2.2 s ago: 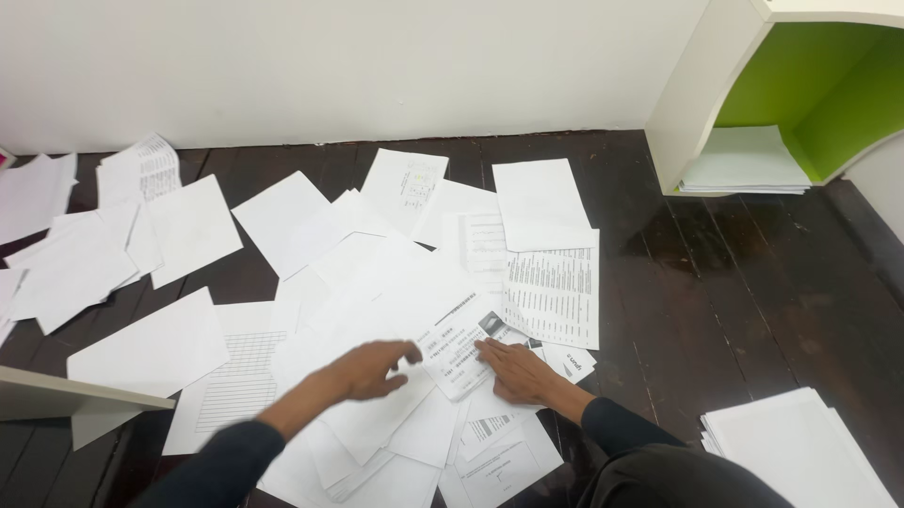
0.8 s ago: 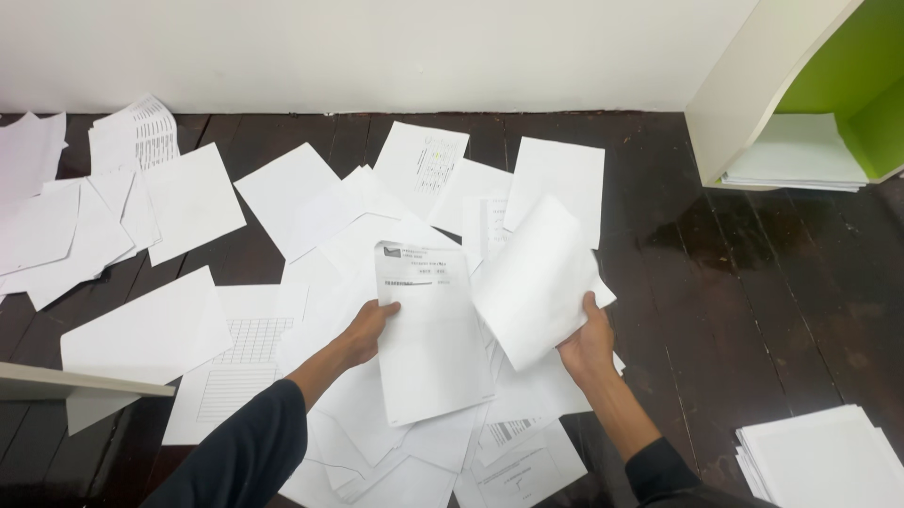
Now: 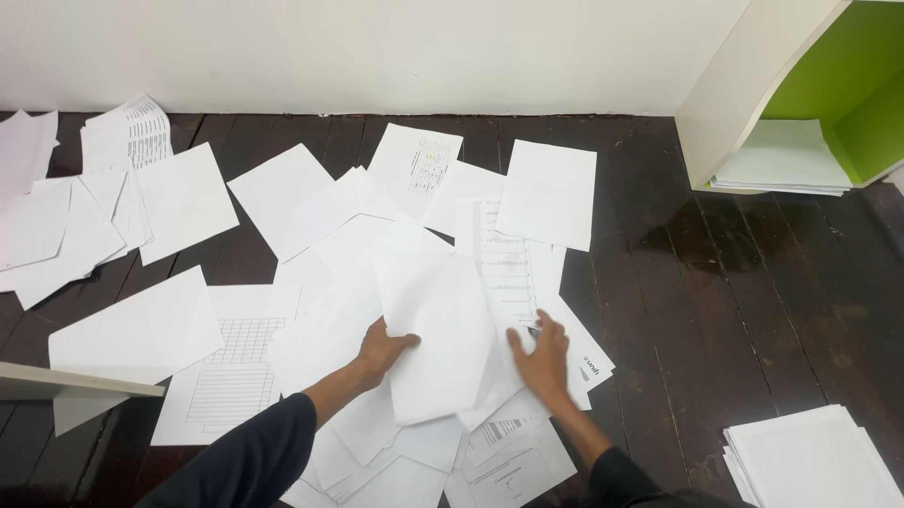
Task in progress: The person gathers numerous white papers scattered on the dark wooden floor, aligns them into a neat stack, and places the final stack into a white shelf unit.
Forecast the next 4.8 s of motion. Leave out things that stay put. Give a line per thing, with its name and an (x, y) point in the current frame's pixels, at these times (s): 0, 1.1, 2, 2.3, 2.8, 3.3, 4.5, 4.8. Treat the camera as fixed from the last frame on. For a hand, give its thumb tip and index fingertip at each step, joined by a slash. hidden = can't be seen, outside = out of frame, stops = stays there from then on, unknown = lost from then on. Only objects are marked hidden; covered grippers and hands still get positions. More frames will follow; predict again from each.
stack of white papers with letterhead sheet: (435, 336) (456, 294) (410, 356) (410, 353) (410, 353) (444, 342) (417, 379) (427, 378)
sheet with faint printed table: (511, 268) (511, 268) (517, 264) (517, 265) (532, 280) (585, 275) hidden hidden
sheet with small black picture: (523, 360) (523, 360) (523, 360) (523, 360) (523, 360) hidden (539, 366) (545, 372)
left hand: (416, 342)/(405, 323) (427, 318)/(412, 282) (386, 337)/(374, 336) (384, 332)/(367, 325) (380, 336)/(369, 327) (409, 324)/(408, 311) (377, 360)/(361, 367) (387, 363)/(372, 359)
right hand: (510, 335)/(541, 312) (502, 298)/(512, 278) (529, 300)/(559, 282) (542, 299)/(560, 295) (566, 315)/(575, 316) (534, 354)/(530, 326) (562, 376)/(614, 349) (548, 394)/(586, 379)

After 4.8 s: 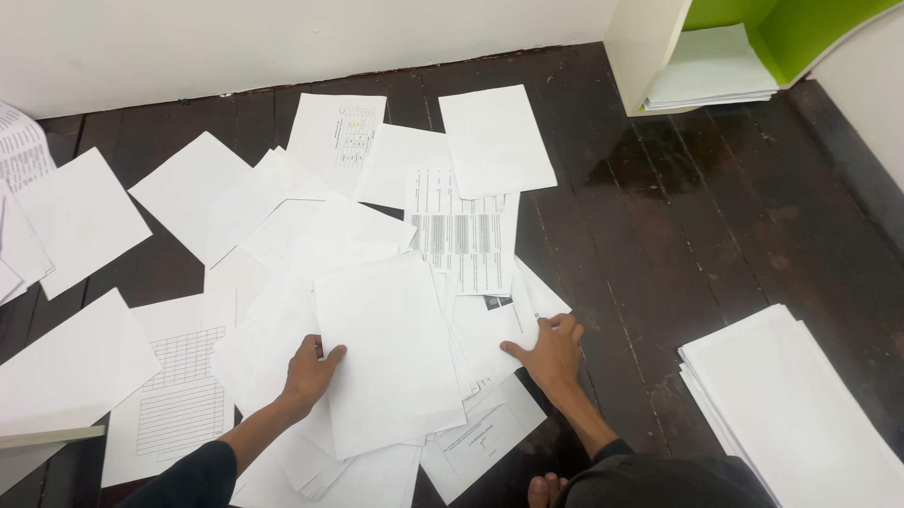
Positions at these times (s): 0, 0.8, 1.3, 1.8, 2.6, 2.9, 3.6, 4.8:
stack of white papers with letterhead sheet: (387, 354) (392, 324) (407, 351) (422, 242) (415, 280) (392, 338) (398, 342) (425, 278)
sheet with small black picture: (501, 327) (609, 214) (413, 336) hidden hidden hidden hidden hidden
form with logo and gray bars: (486, 345) (486, 345) (486, 345) (486, 345) (496, 348) (497, 339) (573, 301) hidden
left hand: (342, 348)/(327, 346) (357, 312)/(362, 317) (361, 306)/(369, 319) (386, 273)/(387, 250) (380, 273)/(379, 275) (362, 323)/(357, 324) (362, 332)/(364, 331) (393, 289)/(365, 251)
right hand: (507, 348)/(543, 327) (645, 266)/(653, 248) (453, 398)/(446, 404) (479, 253)/(497, 210) (500, 296)/(536, 267) (508, 334)/(549, 311) (599, 289)/(601, 288) (482, 270)/(490, 250)

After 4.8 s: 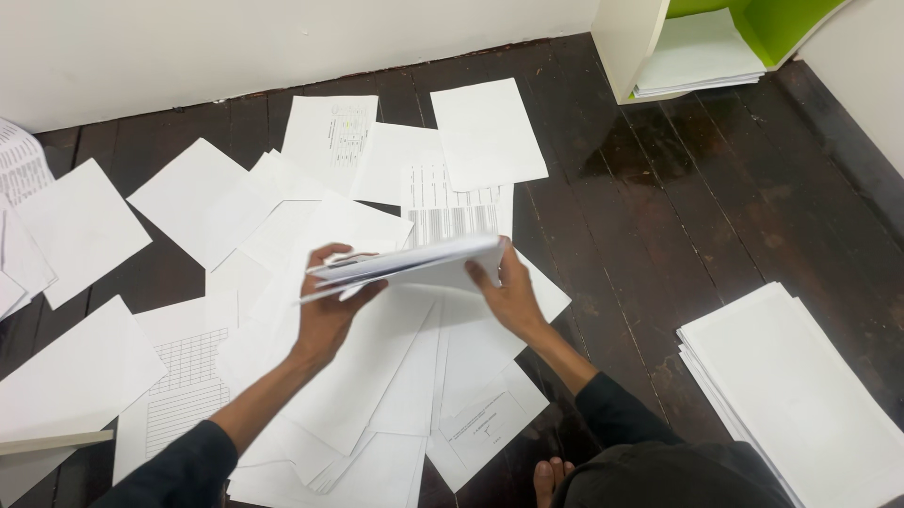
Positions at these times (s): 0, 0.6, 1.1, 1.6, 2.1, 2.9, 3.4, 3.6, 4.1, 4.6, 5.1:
stack of white papers with letterhead sheet: (407, 270) (504, 272) (765, 367) (782, 364) stops
sheet with gray striped table: (455, 212) (455, 212) (455, 212) (455, 212) (455, 212) (452, 217) (381, 186) (377, 208) (422, 260) (405, 275) (358, 270)
ID card photocopy sheet: hidden hidden hidden hidden hidden hidden hidden hidden hidden (486, 253) (468, 239)
left hand: (381, 288)/(352, 252) (414, 264)/(408, 242) (449, 311)/(452, 313) (444, 305)/(450, 301) (419, 321)/(426, 290) (428, 268)/(422, 267) (398, 229)/(410, 237) (381, 220)/(375, 226) (387, 261)/(367, 258) (348, 251)/(343, 248) (333, 234)/(345, 242)
right hand: (469, 266)/(476, 247) (534, 250)/(519, 244) (817, 355)/(831, 342) (643, 281)/(650, 256) (465, 284)/(518, 243) (465, 246)/(470, 241) (417, 262)/(430, 247) (409, 266)/(428, 231) (466, 250)/(471, 256) (500, 242)/(489, 253) (497, 250)/(494, 249)

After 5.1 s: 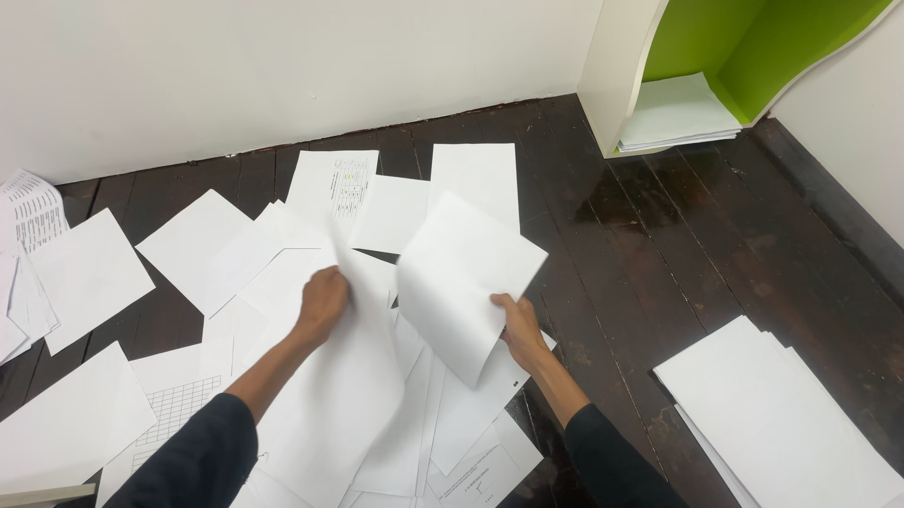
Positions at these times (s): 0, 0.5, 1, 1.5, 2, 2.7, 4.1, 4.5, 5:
bundle of white sheets: hidden (405, 353) (406, 391) (421, 345) (418, 342) (416, 343) (386, 321) (413, 335) (529, 331)
ID card photocopy sheet: (469, 285) (457, 301) (444, 319) (428, 341) (421, 339) (419, 341) (540, 279) (434, 329) (519, 332)
left hand: (338, 280)/(349, 289) (363, 315)/(358, 312) (373, 364)/(353, 334) (394, 313)/(407, 317) (371, 320)/(381, 324) (370, 319)/(377, 324) (317, 274)/(337, 300) (354, 279)/(361, 315) (369, 298)/(403, 315)
right hand: (497, 296)/(495, 295) (454, 302)/(457, 298) (446, 354)/(468, 341) (448, 295)/(432, 288) (467, 313)/(464, 303) (467, 315)/(461, 306) (547, 300)/(540, 304) (468, 267)/(476, 277) (401, 353)/(436, 310)

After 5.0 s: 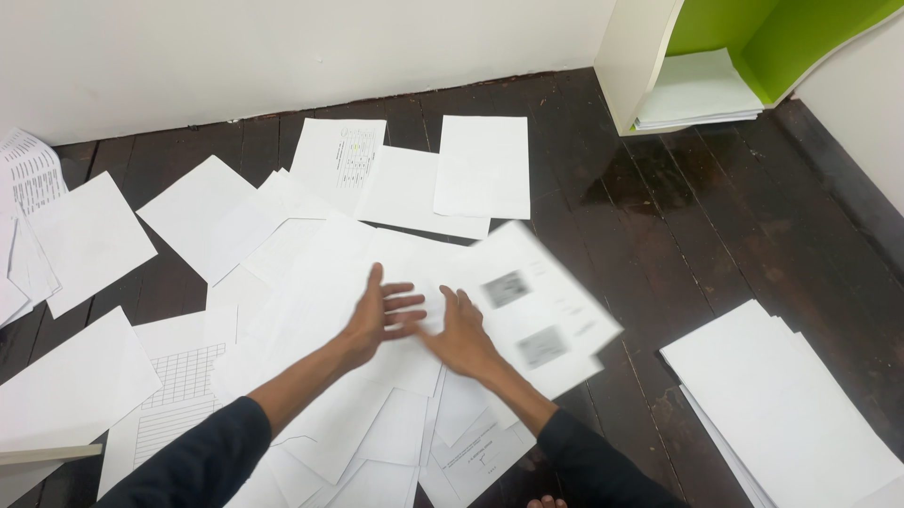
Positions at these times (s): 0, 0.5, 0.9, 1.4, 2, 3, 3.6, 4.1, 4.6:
bundle of white sheets: (540, 310) (599, 291) (602, 278) (495, 312) (484, 338) (482, 342) (484, 327) (486, 206) (485, 227)
ID card photocopy sheet: (530, 310) (612, 285) (611, 274) (489, 304) (477, 338) hidden hidden hidden hidden
sheet with dark photos: hidden hidden hidden (623, 284) (608, 281) (535, 269) hidden hidden hidden
left hand: (378, 271)/(411, 290) (375, 326)/(330, 290) (385, 318)/(328, 305) (464, 309)/(433, 323) (448, 353)/(418, 312) (439, 331)/(437, 320) (459, 318)/(448, 303) (465, 259)/(423, 221) (438, 263)/(416, 242)
right hand: (409, 328)/(445, 286) (608, 289)/(672, 264) (611, 282)/(647, 270) (476, 341)/(486, 307) (558, 333)/(596, 283) (581, 279)/(597, 245) (526, 311)/(562, 281) (552, 236)/(567, 215) (544, 243)/(546, 226)

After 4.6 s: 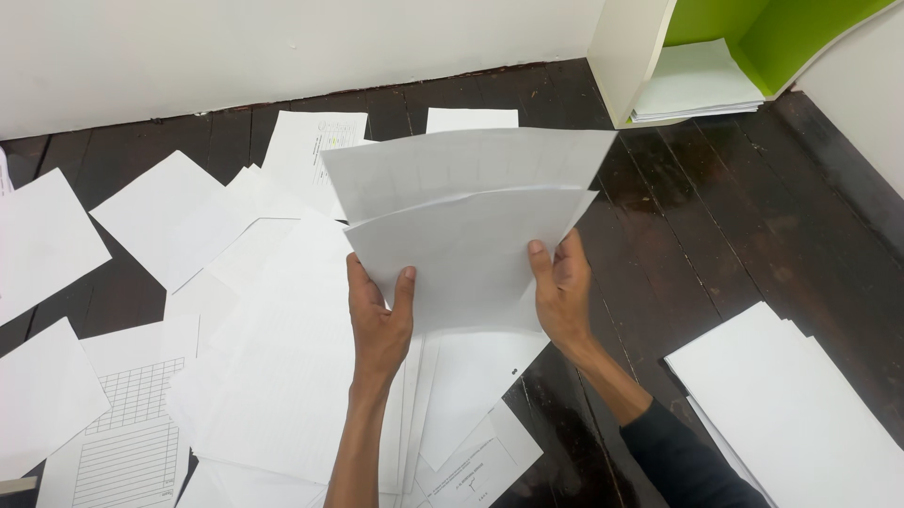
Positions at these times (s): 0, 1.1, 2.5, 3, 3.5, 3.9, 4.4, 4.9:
bundle of white sheets: (466, 233) (386, 330) (505, 341) (507, 338) (397, 273) (388, 286) (399, 307) (468, 320)
white sheet with small black mark: (477, 378) (482, 332) (509, 339) (510, 337) hidden hidden hidden hidden
blank white sheet: hidden (467, 413) (467, 413) (467, 413) (467, 413) (445, 403) (532, 280) (463, 309)
left hand: (414, 272)/(391, 249) (343, 328)/(322, 307) (460, 327)/(450, 328) (462, 336)/(455, 335) (358, 299)/(350, 293) (352, 306)/(346, 299) (359, 319)/(346, 308) (405, 325)/(418, 321)
right hand: (529, 249)/(530, 231) (490, 341)/(533, 302) (528, 268)/(532, 258) (533, 267)/(541, 262) (465, 422)/(501, 367) (451, 434)/(482, 392) (604, 299)/(611, 282) (533, 337)/(537, 320)

